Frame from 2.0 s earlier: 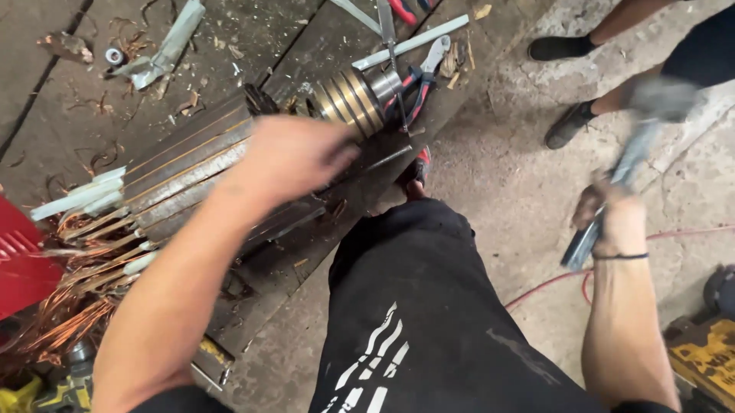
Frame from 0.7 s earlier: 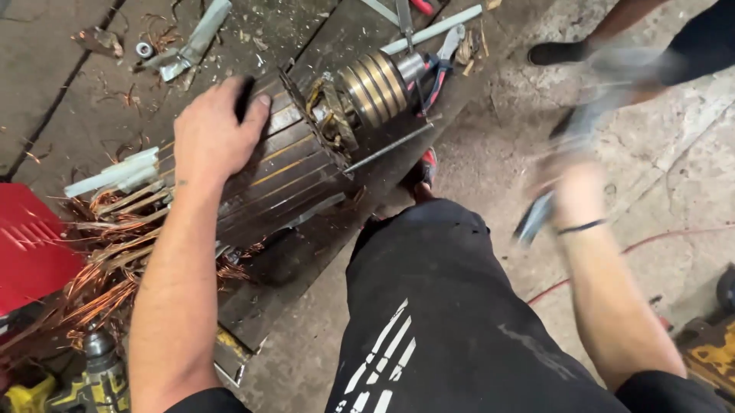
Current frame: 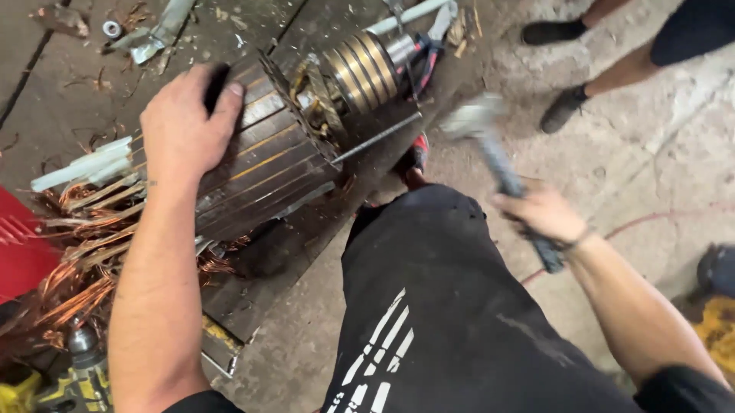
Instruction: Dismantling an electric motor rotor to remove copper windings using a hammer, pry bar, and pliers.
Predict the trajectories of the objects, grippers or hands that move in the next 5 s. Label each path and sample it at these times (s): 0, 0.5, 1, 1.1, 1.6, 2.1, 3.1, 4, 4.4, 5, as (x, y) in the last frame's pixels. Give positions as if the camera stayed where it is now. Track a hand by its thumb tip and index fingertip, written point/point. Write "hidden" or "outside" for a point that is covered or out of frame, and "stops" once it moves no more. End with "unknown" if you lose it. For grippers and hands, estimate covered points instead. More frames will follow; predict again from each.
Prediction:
small sledgehammer: (503, 172) (475, 156) (466, 173) (498, 167) (477, 162) (466, 166) (632, 125) (542, 168) (464, 173) (476, 180)
left hand: (239, 85)/(225, 65) (236, 81)/(226, 65) (235, 81)/(223, 70) (232, 84)/(220, 67) (234, 82)/(221, 70) (233, 84)/(221, 72) (236, 84)/(220, 70) (233, 96)/(215, 81) stops
right hand: (501, 199)/(514, 209) (467, 198)/(479, 201) (477, 212)/(493, 216) (497, 196)/(505, 200) (470, 202)/(482, 198) (496, 198)/(499, 201) (587, 147)/(584, 147) (532, 208)/(541, 213) (458, 216)/(474, 214) (476, 215)/(480, 203)

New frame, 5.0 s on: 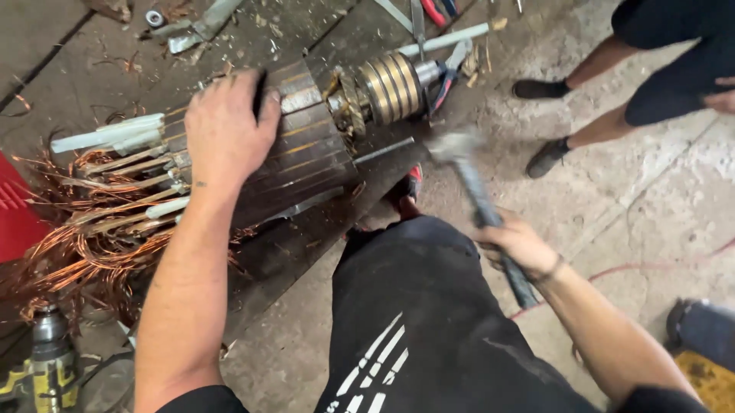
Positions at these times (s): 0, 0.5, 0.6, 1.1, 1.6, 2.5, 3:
small sledgehammer: (480, 201) (460, 192) (524, 189) (466, 199) (448, 193) (643, 174) (618, 158)
left hand: (274, 89)/(257, 71) (271, 95)/(255, 72) (270, 99)/(254, 70) (274, 98)/(258, 69) (279, 100)/(258, 71) (278, 104)/(258, 75) (279, 107)/(258, 76)
right hand: (478, 233)/(482, 223) (452, 232)/(462, 226) (510, 228)/(518, 226) (467, 228)/(467, 220) (439, 225)/(452, 233) (603, 174)/(607, 188) (575, 184)/(587, 185)

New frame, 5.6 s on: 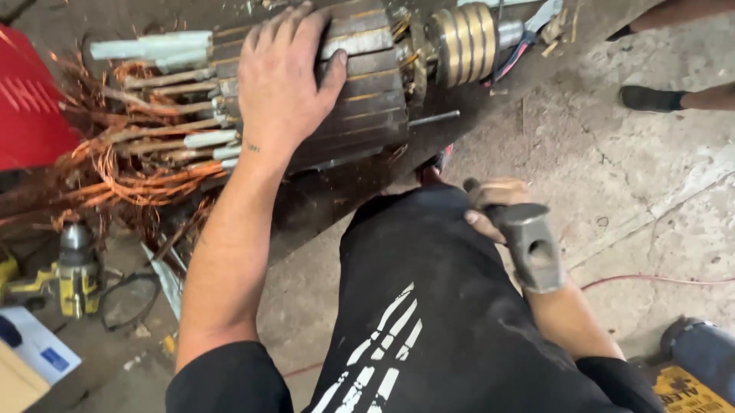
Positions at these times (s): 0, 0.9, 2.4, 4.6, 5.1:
small sledgehammer: (514, 227) (638, 177) (480, 185) (624, 177) (530, 200)
electric motor rotor: (316, 83) (325, 80) (334, 70) (332, 66) (339, 68)
left hand: (340, 57)/(324, 19) (342, 56)/(326, 15) (328, 80)/(303, 33) (338, 81)/(309, 22) (329, 139)/(315, 92)
right hand: (463, 210)/(474, 216) (603, 184)/(616, 186) (489, 199)/(499, 204) (591, 181)/(594, 189) (508, 210)/(517, 207)

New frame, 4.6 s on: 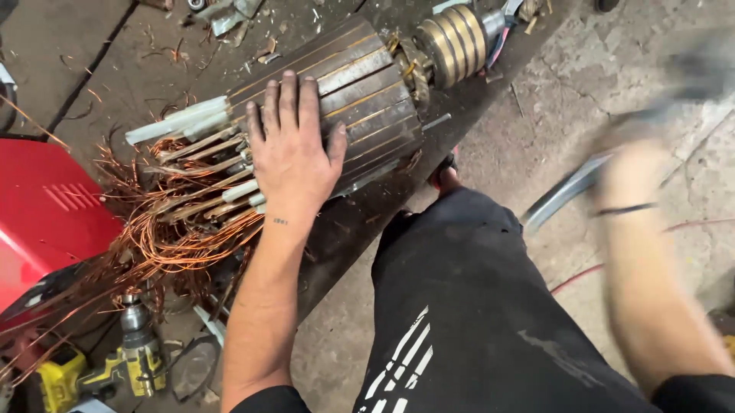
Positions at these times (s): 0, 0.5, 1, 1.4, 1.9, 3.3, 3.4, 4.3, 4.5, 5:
small sledgehammer: (637, 132) (550, 179) (491, 123) (483, 87) (495, 106) stops
electric motor rotor: (333, 109) (339, 108) (340, 112) (340, 112) (340, 112) (328, 90) (326, 94) (340, 110) (324, 116) (330, 118)
bundle of copper windings: (178, 229) (178, 229) (178, 229) (159, 250) (129, 248) (168, 232) (157, 232) (134, 248) (122, 262) (160, 250)
left hand: (344, 121)/(305, 77) (347, 174)/(324, 136) (248, 265)/(224, 242) (208, 265)/(193, 238) (180, 258)/(184, 251) (216, 252)/(211, 242) (219, 249)/(211, 238) (230, 263)/(218, 261) (188, 270)/(191, 275) (168, 336)/(175, 322)
right hand: (606, 144)/(611, 151) (532, 193)/(540, 188) (472, 129)/(480, 124) (474, 99)/(481, 76) (420, 184)/(424, 175) (236, 178)/(224, 170) (221, 185)/(210, 167) (185, 159)/(195, 117) (186, 158)/(197, 151) (270, 252)/(279, 250)

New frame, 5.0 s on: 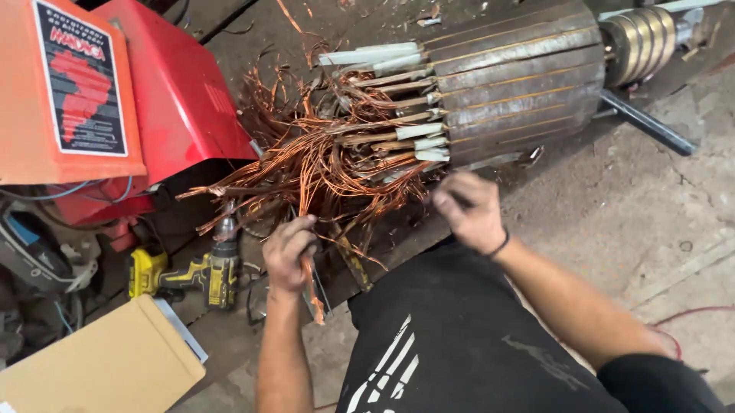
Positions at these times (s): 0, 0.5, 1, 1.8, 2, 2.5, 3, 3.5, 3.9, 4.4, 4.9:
bundle of copper windings: (322, 163) (324, 162) (332, 162) (311, 171) (306, 172) (307, 175) (310, 161) (316, 164) (318, 153) (323, 162) (322, 164)
left hand: (311, 243)/(313, 234) (360, 252)/(354, 221) (368, 254)/(372, 203) (334, 247)/(336, 225) (343, 256)/(342, 244) (325, 266)/(312, 241) (329, 257)/(321, 230) (366, 230)/(369, 213) (393, 180)/(379, 180) (395, 191)/(383, 193) (389, 187)/(386, 186)
right hand: (436, 189)/(433, 192) (398, 179)/(398, 186) (383, 206)/(378, 229) (367, 286)/(361, 269) (435, 226)/(413, 200) (398, 156)/(408, 151) (393, 151)/(402, 154) (391, 187)/(396, 186) (447, 184)/(437, 189) (407, 170)/(408, 192) (421, 173)/(431, 167)

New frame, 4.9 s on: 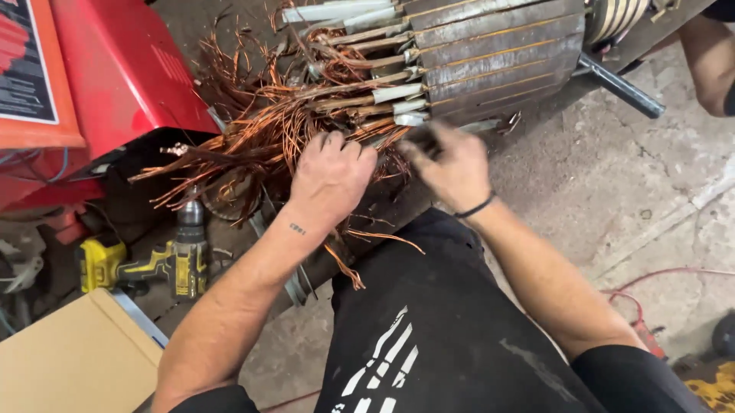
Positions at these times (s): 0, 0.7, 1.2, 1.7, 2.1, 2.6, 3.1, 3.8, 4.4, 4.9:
electric motor rotor: (500, 55) (536, 67) hidden hidden hidden (505, 69) (505, 69) (505, 69) (505, 69) (506, 58)
bundle of copper windings: (296, 132) (270, 143) (275, 146) (274, 149) (267, 155) (272, 142) (279, 123) (288, 117) (267, 118) (255, 113)
left hand: (370, 157)/(366, 157) (351, 155)/(355, 165) (351, 157)/(358, 166) (355, 156)/(358, 165) (357, 154)/(356, 164) (362, 148)/(357, 161) (376, 154)/(362, 158) (362, 165)/(364, 157) (334, 137)/(340, 128) (338, 128)/(332, 120)
right hand: (403, 141)/(413, 134) (392, 117)/(412, 103) (413, 116)/(429, 110) (421, 124)/(427, 106) (434, 113)/(441, 110) (417, 156)/(427, 165) (380, 161)/(378, 136) (376, 156)/(373, 143) (373, 127)/(377, 126) (360, 96)/(374, 97)

